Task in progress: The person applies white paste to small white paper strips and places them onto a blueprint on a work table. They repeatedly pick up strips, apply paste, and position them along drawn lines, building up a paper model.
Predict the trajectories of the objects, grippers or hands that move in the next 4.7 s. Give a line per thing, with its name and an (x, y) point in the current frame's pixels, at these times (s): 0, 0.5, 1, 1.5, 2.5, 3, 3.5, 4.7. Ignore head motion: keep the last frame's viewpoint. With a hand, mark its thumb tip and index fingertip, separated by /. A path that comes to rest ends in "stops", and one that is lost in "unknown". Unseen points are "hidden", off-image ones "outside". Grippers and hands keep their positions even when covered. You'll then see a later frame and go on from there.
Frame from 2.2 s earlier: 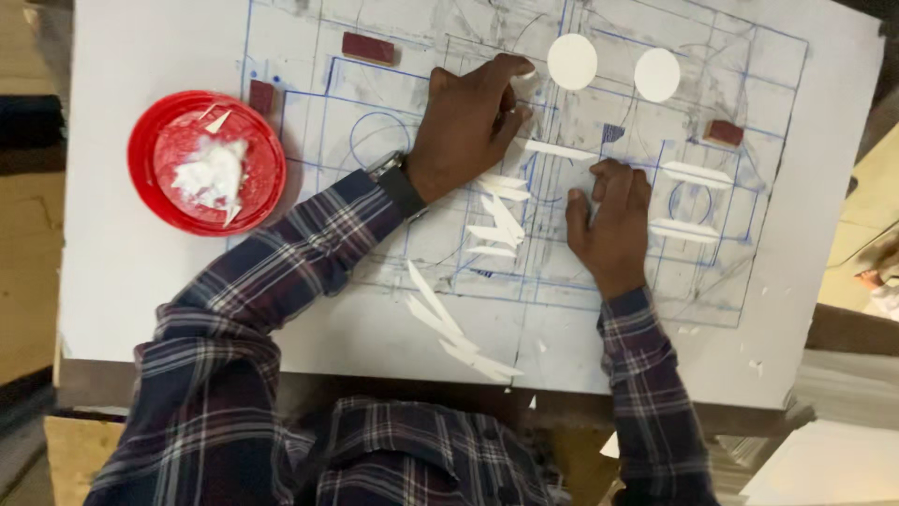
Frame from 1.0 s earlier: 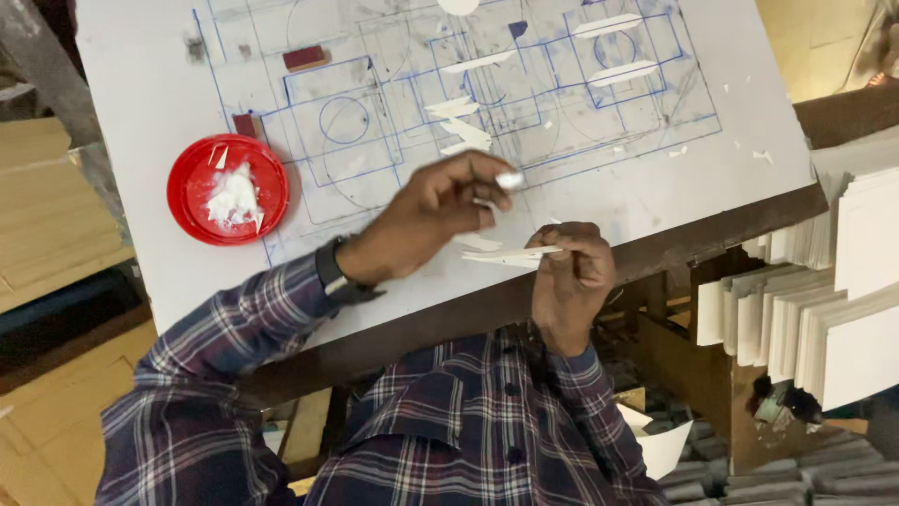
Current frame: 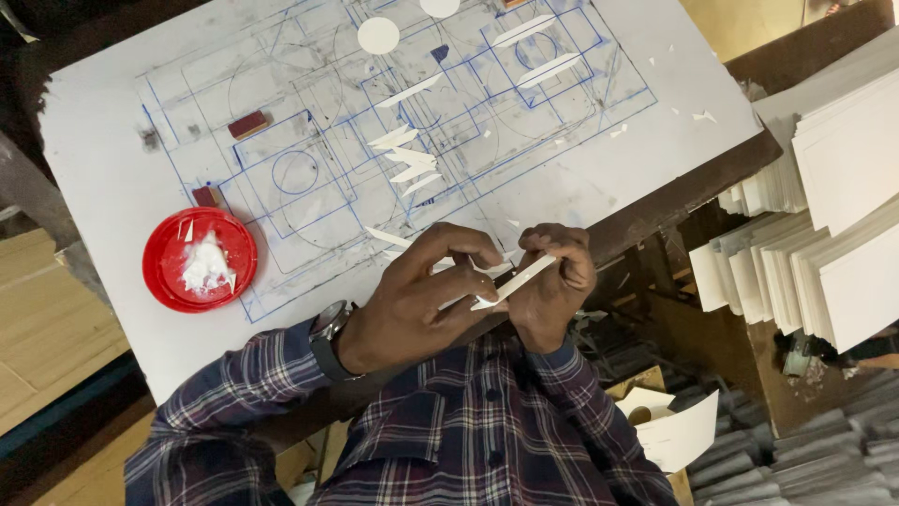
long white paper strip: (514, 282) (529, 254) (497, 288) (538, 234) (406, 82) (406, 86) (406, 80) (401, 79)
left hand: (499, 314)/(490, 296) (502, 275)/(477, 262) (500, 277)/(498, 271) (496, 276)/(491, 234) (379, 98)/(353, 51) (382, 99)/(362, 57) (376, 84)/(357, 54) (376, 92)/(354, 58)
right hand: (546, 243)/(545, 249) (508, 261)/(514, 255) (502, 251)/(509, 245) (505, 226)/(511, 216) (453, 65)/(448, 48) (436, 78)/(442, 69) stops

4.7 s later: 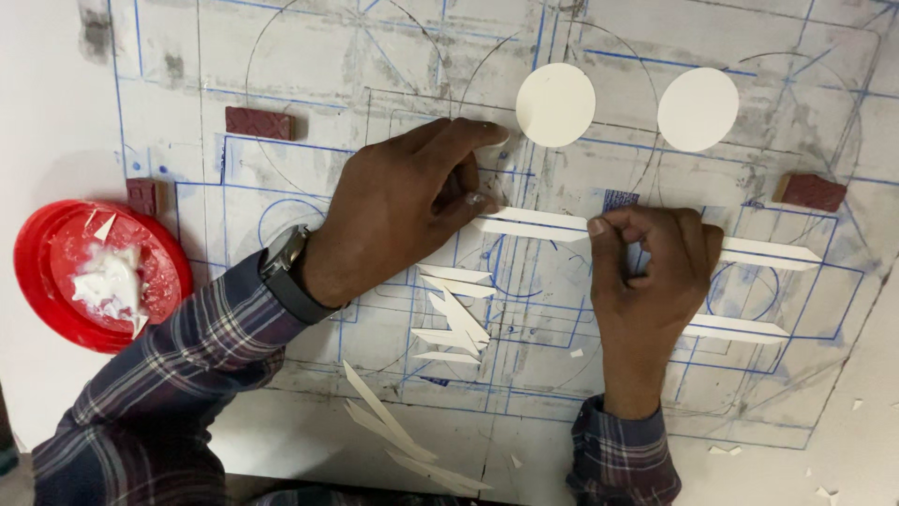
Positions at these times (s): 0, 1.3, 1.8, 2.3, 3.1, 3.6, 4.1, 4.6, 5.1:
long white paper strip: (539, 219) (534, 216) (533, 216) (532, 219) (555, 234) stops
long white paper strip: hidden hidden hidden hidden hidden (445, 475) (422, 476) outside outside
left hand: (489, 206)/(496, 134) (482, 204)/(496, 140) (480, 207)/(492, 130) (482, 209)/(487, 122) (510, 201)/(477, 75) (515, 124)/(485, 119) unknown
right hand: (598, 220)/(609, 233) (591, 217)/(603, 231) (593, 218)/(603, 233) (591, 222)/(601, 232) (599, 212)/(614, 213) (532, 354)/(546, 345) (422, 495)/(422, 477) outside outside

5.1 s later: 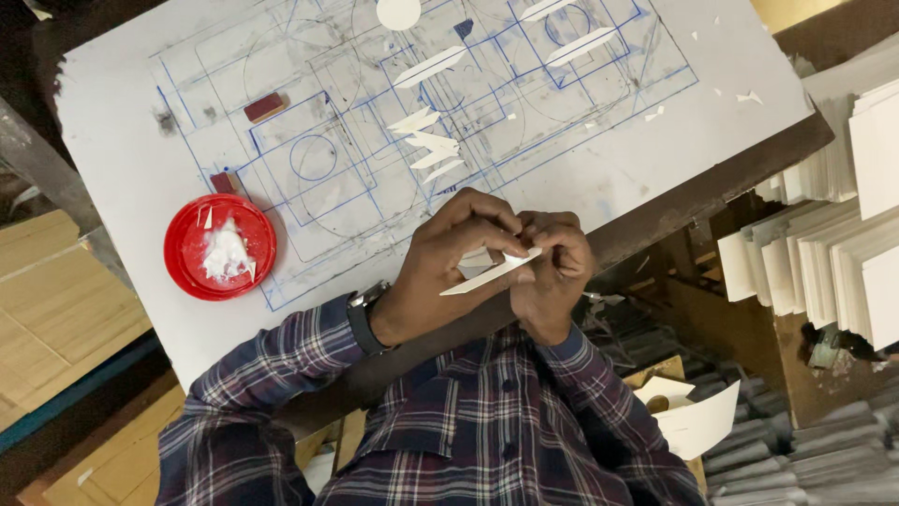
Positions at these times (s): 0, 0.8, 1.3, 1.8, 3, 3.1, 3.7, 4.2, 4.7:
long white paper strip: (490, 273) (543, 258) (520, 286) (507, 279) (355, 101) (348, 81) (450, 107) (450, 115) (452, 119)
pile of short paper strips: (427, 143) (427, 143) (427, 143) (427, 143) (434, 158) (435, 185) (460, 238) stops
left hand: (525, 279)/(522, 252) (521, 284)/(497, 266) (515, 288)/(509, 269) (508, 293)/(506, 288) (366, 126)/(331, 80) (360, 109)/(325, 66) (420, 123)/(403, 45) (422, 123)/(402, 55) (419, 115)/(402, 56)
right hand: (530, 239)/(537, 241) (512, 266)/(525, 242) (531, 254)/(535, 252) (514, 243)/(521, 240) (426, 158)/(409, 109) (430, 194)/(404, 134) (499, 89)/(492, 73) (479, 93)/(486, 77) (479, 103)/(491, 88)

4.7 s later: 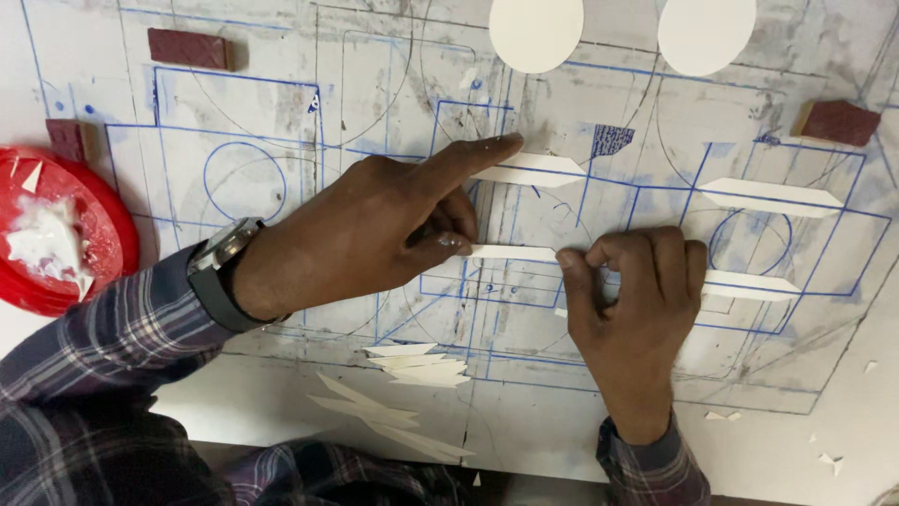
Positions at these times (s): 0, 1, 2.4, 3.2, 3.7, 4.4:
long white paper strip: (513, 253) (517, 241) (478, 306) (487, 299) (496, 296) (460, 335)
long white paper strip: hidden hidden (390, 499) (390, 499) (390, 499) (375, 475)
left hand: (464, 248)/(509, 139) (462, 222)/(500, 108) (426, 325)/(457, 243) (436, 306)/(469, 234) (446, 290)/(475, 224) (276, 447)/(252, 426)
right hand: (567, 252)/(598, 265) (570, 243)/(598, 262) (541, 310)/(564, 334) (548, 313)/(567, 340) (555, 314)/(580, 340) (365, 502)/(373, 475)

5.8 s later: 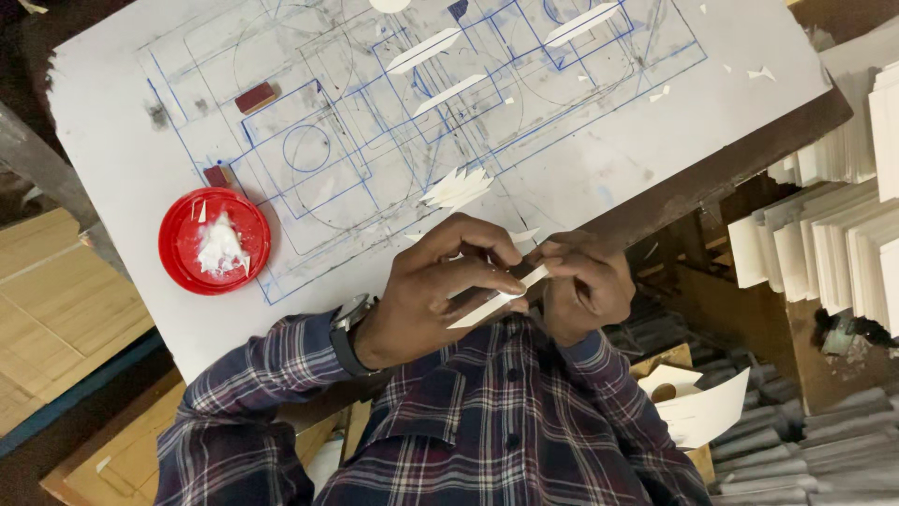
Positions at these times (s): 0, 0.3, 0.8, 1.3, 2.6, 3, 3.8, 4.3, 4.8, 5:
long white paper strip: (497, 298) (523, 286) (558, 273) (508, 272) (445, 105) (450, 113) (450, 118) (452, 123) stops
left hand: (522, 314)/(524, 290) (501, 324)/(501, 309) (520, 297)/(488, 278) (509, 296)/(504, 287) (407, 137)/(386, 84) (417, 128)/(394, 82) (415, 121)/(385, 75) (414, 118)/(392, 77) stops
right hand: (551, 249)/(554, 256) (572, 244)/(573, 252) (525, 281)/(534, 273) (503, 266)/(521, 246) (491, 151)/(480, 111) (488, 149)/(485, 113) (495, 165)/(490, 122) (499, 173)/(496, 128) (501, 174)/(499, 130) (505, 177)/(503, 134)

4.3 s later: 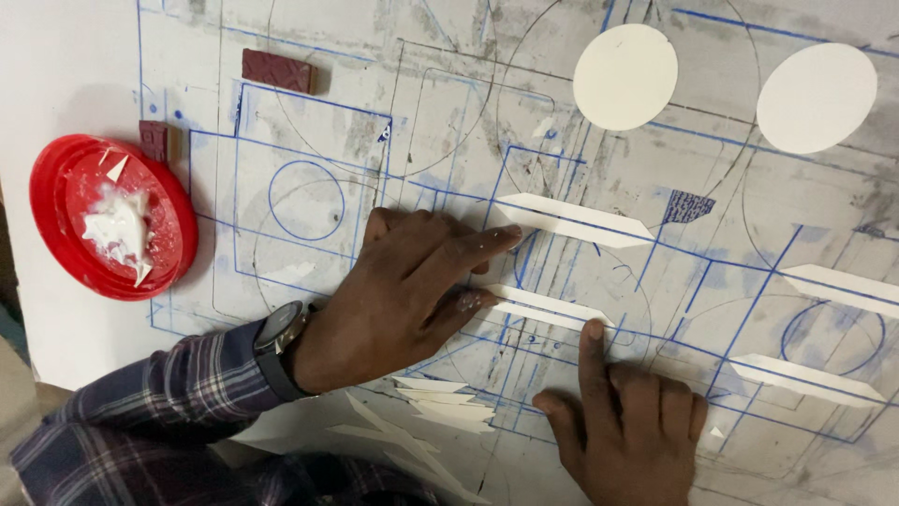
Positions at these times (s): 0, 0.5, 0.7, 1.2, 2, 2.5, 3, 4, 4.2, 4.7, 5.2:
long white paper strip: (541, 316) (543, 317) (542, 316) (538, 318) (554, 340) stops
left hand: (489, 305)/(509, 232) (489, 306)/(512, 234) (484, 301)/(510, 229) (482, 304)/(506, 229) (415, 331)/(416, 311) (335, 406)/(325, 392) (320, 473)/(345, 461) outside outside outside outside
right hand: (538, 396)/(593, 333) (539, 399)/(595, 338) (543, 398)/(596, 339) (544, 395)/(600, 335) (571, 404)/(576, 389) outside outside outside outside outside outside

